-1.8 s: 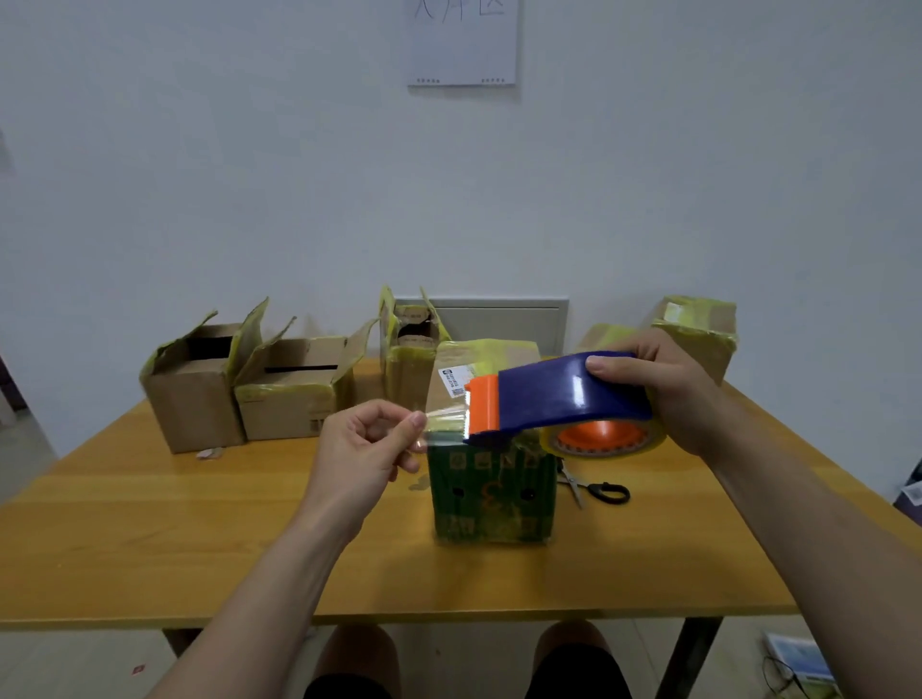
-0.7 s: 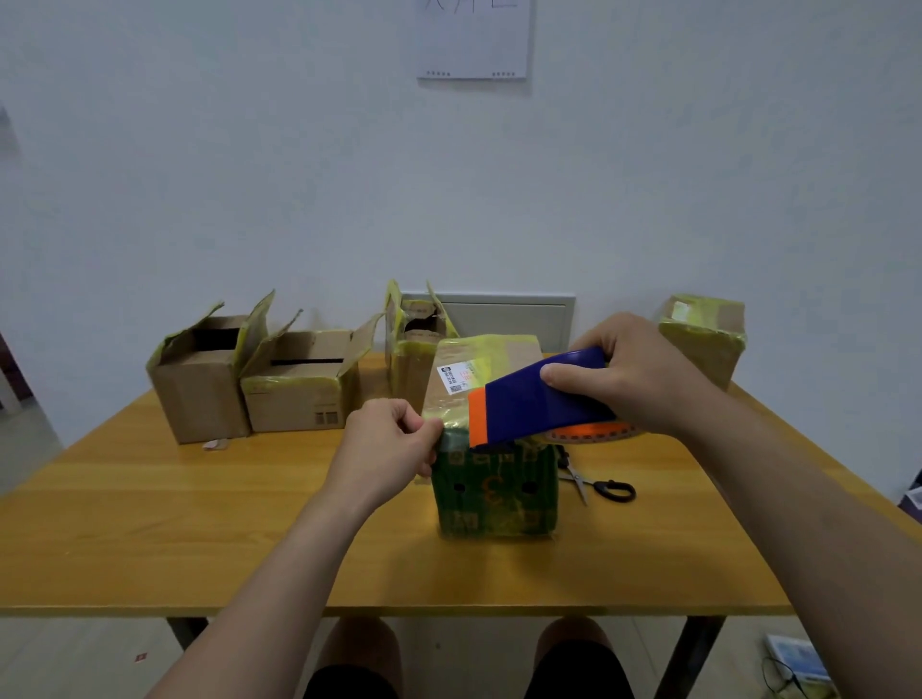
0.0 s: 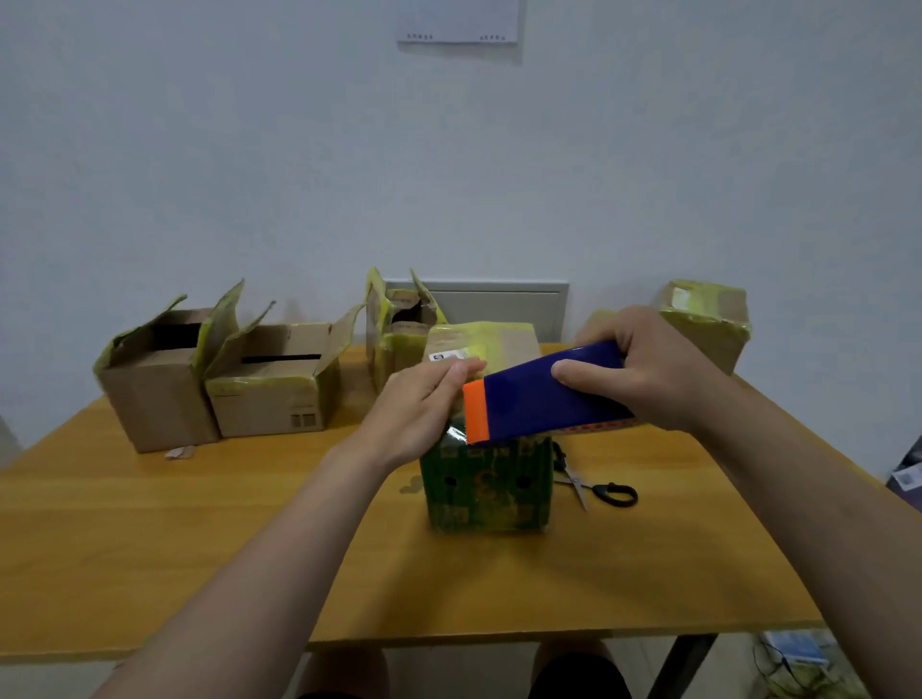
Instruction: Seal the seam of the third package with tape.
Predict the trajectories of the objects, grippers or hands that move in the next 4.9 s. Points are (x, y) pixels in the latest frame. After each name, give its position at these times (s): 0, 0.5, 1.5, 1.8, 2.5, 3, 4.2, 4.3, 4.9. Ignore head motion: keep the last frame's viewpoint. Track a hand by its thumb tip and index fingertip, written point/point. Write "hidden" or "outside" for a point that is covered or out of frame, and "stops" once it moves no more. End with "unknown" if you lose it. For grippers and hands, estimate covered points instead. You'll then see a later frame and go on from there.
blue and orange tape dispenser: (547, 396) (597, 407) (624, 415) (612, 414) (678, 416) (636, 410) (597, 362) (578, 351) (497, 308)
cardboard box with green printed ends and white label: (487, 437) (494, 433) (494, 433) (495, 433) (496, 432) (496, 433) (483, 431) (483, 427) (454, 447)
left hand: (462, 363)/(484, 358) (474, 374)/(491, 361) (490, 373)/(497, 363) (511, 362)/(521, 356) (530, 361)/(520, 367) (553, 373)/(524, 372) (522, 371)/(502, 366) (537, 383)/(499, 371) (419, 444)/(436, 365)
right hand: (549, 363)/(570, 383) (606, 376)/(609, 398) (622, 394)/(637, 406) (599, 402)/(635, 395) (677, 407)/(688, 404) (604, 394)/(660, 373) (588, 344)/(629, 370) (575, 335)/(608, 365) (497, 285)/(517, 331)

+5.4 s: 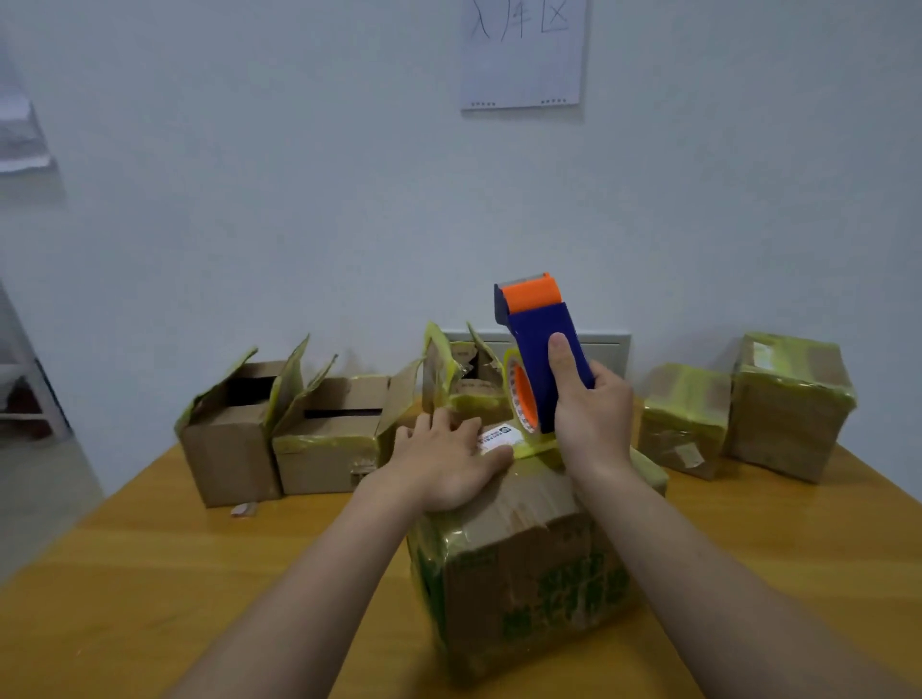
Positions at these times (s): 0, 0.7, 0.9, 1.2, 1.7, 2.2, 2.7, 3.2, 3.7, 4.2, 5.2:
blue and orange tape dispenser: (542, 350) (544, 371) (543, 370) (546, 372) (542, 372) (544, 370) (539, 369) (538, 370) (540, 371) (541, 369) (549, 371)
left hand: (513, 441)/(481, 415) (480, 426)/(471, 407) (496, 421)/(466, 407) (477, 405)/(477, 409) (452, 446)/(430, 414) (377, 422)/(390, 422) (409, 435)/(434, 454) (412, 441)/(433, 444) (433, 448)/(441, 426) (433, 481)/(445, 453) (462, 516)/(413, 417)
right hand: (560, 335)/(539, 366) (564, 362)/(541, 379) (561, 361)/(541, 378) (565, 360)/(539, 380) (559, 361)/(537, 379) (559, 361)/(538, 376) (555, 360)/(534, 373) (555, 361)/(533, 376) (557, 363)/(536, 376) (559, 362)/(539, 375) (568, 365)/(544, 380)

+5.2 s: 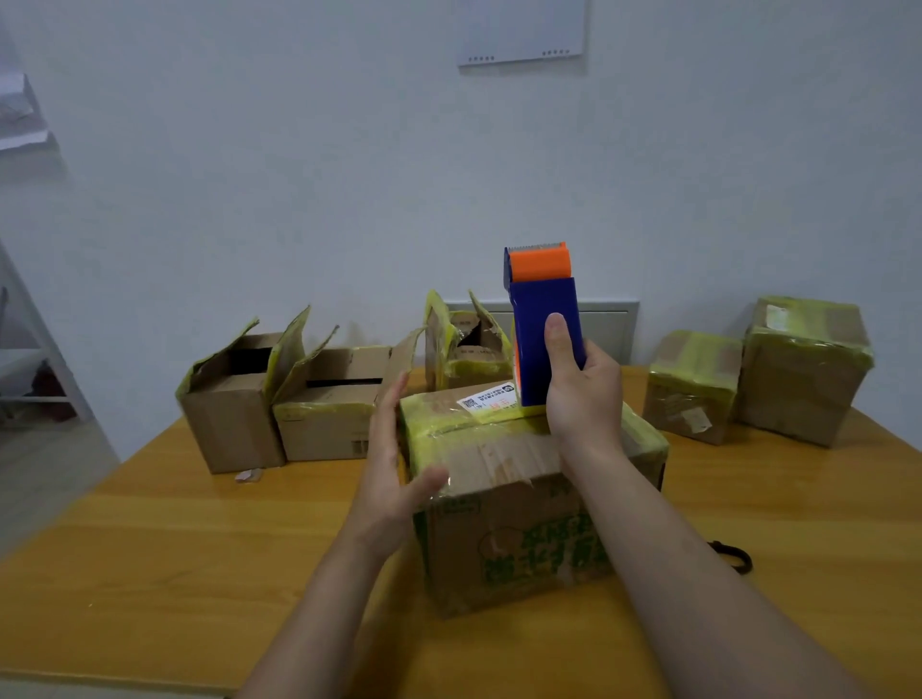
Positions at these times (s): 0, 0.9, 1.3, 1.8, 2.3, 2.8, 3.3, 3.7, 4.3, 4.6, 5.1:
blue and orange tape dispenser: (545, 324) (558, 323) (603, 317) (623, 339) (616, 359) (605, 363) (589, 373) (590, 389) (612, 406) (623, 425) (673, 451)
cardboard box with green printed ends and white label: (530, 487) (531, 491) (491, 500) (499, 508) (565, 515) (553, 508) stops
left hand: (451, 466)/(406, 375) (514, 488)/(528, 428) (406, 437)/(445, 427) (605, 537)/(550, 454) (502, 517)/(534, 439) (496, 506)/(514, 430) (467, 430)/(482, 409) (460, 314)/(490, 347) (492, 373)/(506, 367) (479, 409)/(486, 407) (459, 442)/(467, 446)
right hand: (563, 316)/(540, 335) (582, 310)/(550, 333) (641, 294)/(600, 320) (652, 306)/(620, 343) (645, 327)/(613, 374) (636, 337)/(605, 374) (610, 359)/(590, 370) (617, 381)/(587, 386) (648, 394)/(601, 392) (639, 400)/(611, 408) (642, 413)/(665, 432)

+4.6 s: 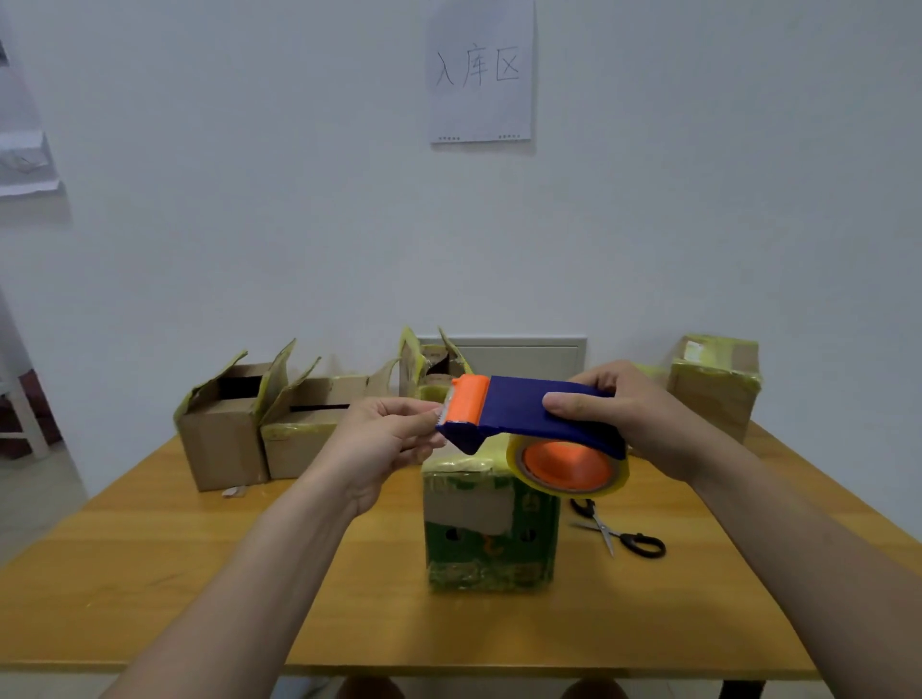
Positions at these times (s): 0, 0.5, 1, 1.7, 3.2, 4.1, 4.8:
blue and orange tape dispenser: (539, 419) (572, 437) (569, 431) (565, 437) (590, 451) (650, 456) (656, 461)
left hand: (442, 416)/(448, 415) (427, 442)/(433, 445) (427, 442)/(432, 442) (432, 466)/(437, 459) (501, 425)/(496, 400) (549, 427)/(545, 404) (559, 436)/(547, 405)
right hand: (543, 399)/(534, 411) (549, 410)/(570, 426) (544, 392)/(568, 417) (533, 402)/(575, 428) (560, 411)/(592, 441) (624, 421)/(659, 452) (607, 430)/(647, 435)

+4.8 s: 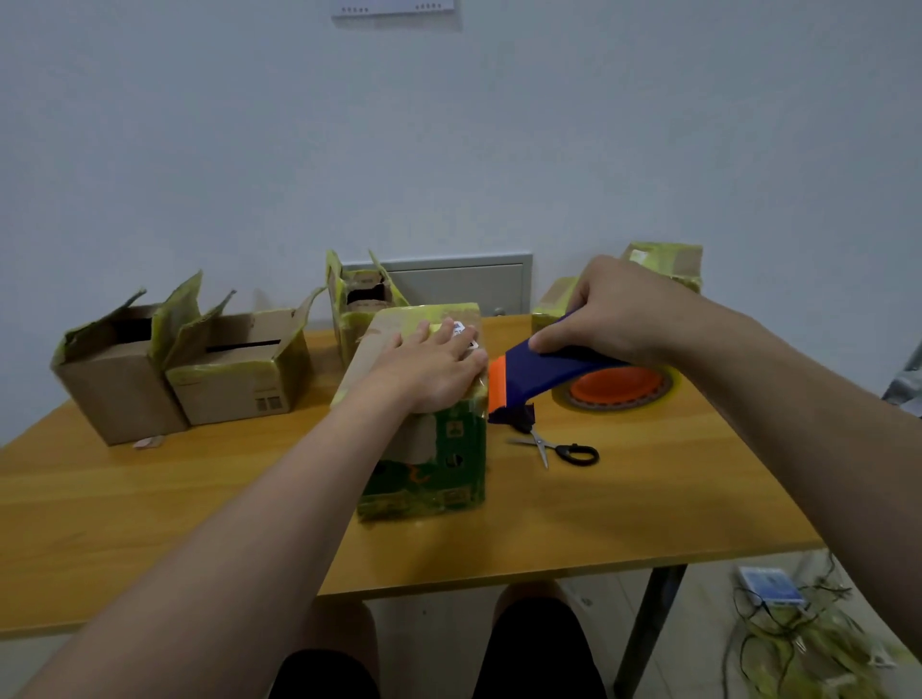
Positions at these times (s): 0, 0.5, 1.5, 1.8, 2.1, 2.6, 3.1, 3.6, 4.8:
blue and orange tape dispenser: (576, 369) (537, 384) (379, 238) (380, 257) (390, 258) (395, 257) (396, 257) (389, 258) (389, 260)
cardboard box with green printed ends and white label: (419, 415) (411, 412) (387, 401) (396, 409) (400, 406) (397, 407) (397, 397) (401, 404) (378, 388)
left hand: (484, 353)/(475, 322) (501, 349)/(465, 318) (342, 322)/(340, 314) (375, 334)/(360, 322) (378, 324)/(362, 327) (385, 340)/(370, 324) (339, 293)/(336, 299) (305, 342)/(315, 333) (332, 359)/(321, 318)
right hand: (524, 340)/(568, 342) (518, 356)/(558, 365) (393, 224)/(389, 257) (389, 240)/(387, 276) (377, 250)/(386, 266) (381, 248)/(389, 267) (384, 253)/(393, 261) (378, 253)/(385, 261) (377, 252)/(384, 266)

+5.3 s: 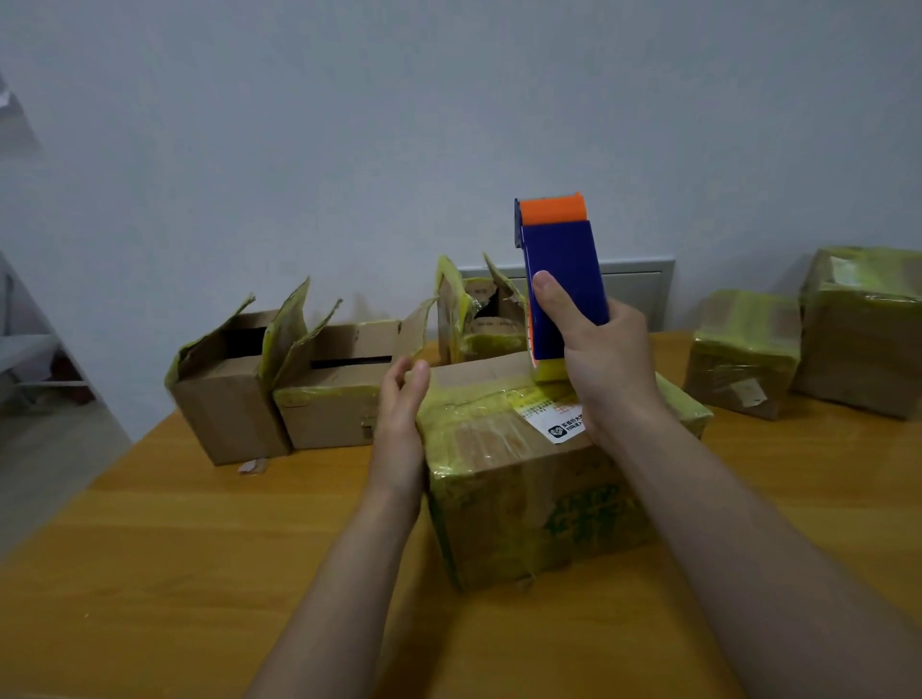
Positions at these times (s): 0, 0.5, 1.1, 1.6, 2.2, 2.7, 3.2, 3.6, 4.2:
blue and orange tape dispenser: (560, 280) (559, 277) (562, 278) (567, 279) (570, 278) (573, 281) (571, 280) (597, 284) outside
cardboard box with green printed ends and white label: (552, 464) (549, 464) (550, 466) (549, 466) (548, 468) (549, 477) (549, 474) (555, 477) (623, 412)
left hand: (433, 355)/(424, 352) (425, 373)/(441, 386) (426, 346)/(392, 419) (439, 380)/(406, 451) (453, 407)/(417, 493) (475, 518)/(431, 519) (471, 499)/(428, 512) (461, 556)/(417, 366) (654, 514)/(560, 302)
right hand: (548, 271)/(554, 282) (547, 270)/(550, 278) (550, 274)/(554, 282) (554, 275)/(555, 285) (557, 275)/(559, 288) (562, 281)/(563, 294) (560, 280)/(559, 292) (589, 290)/(574, 303) outside/(921, 282)

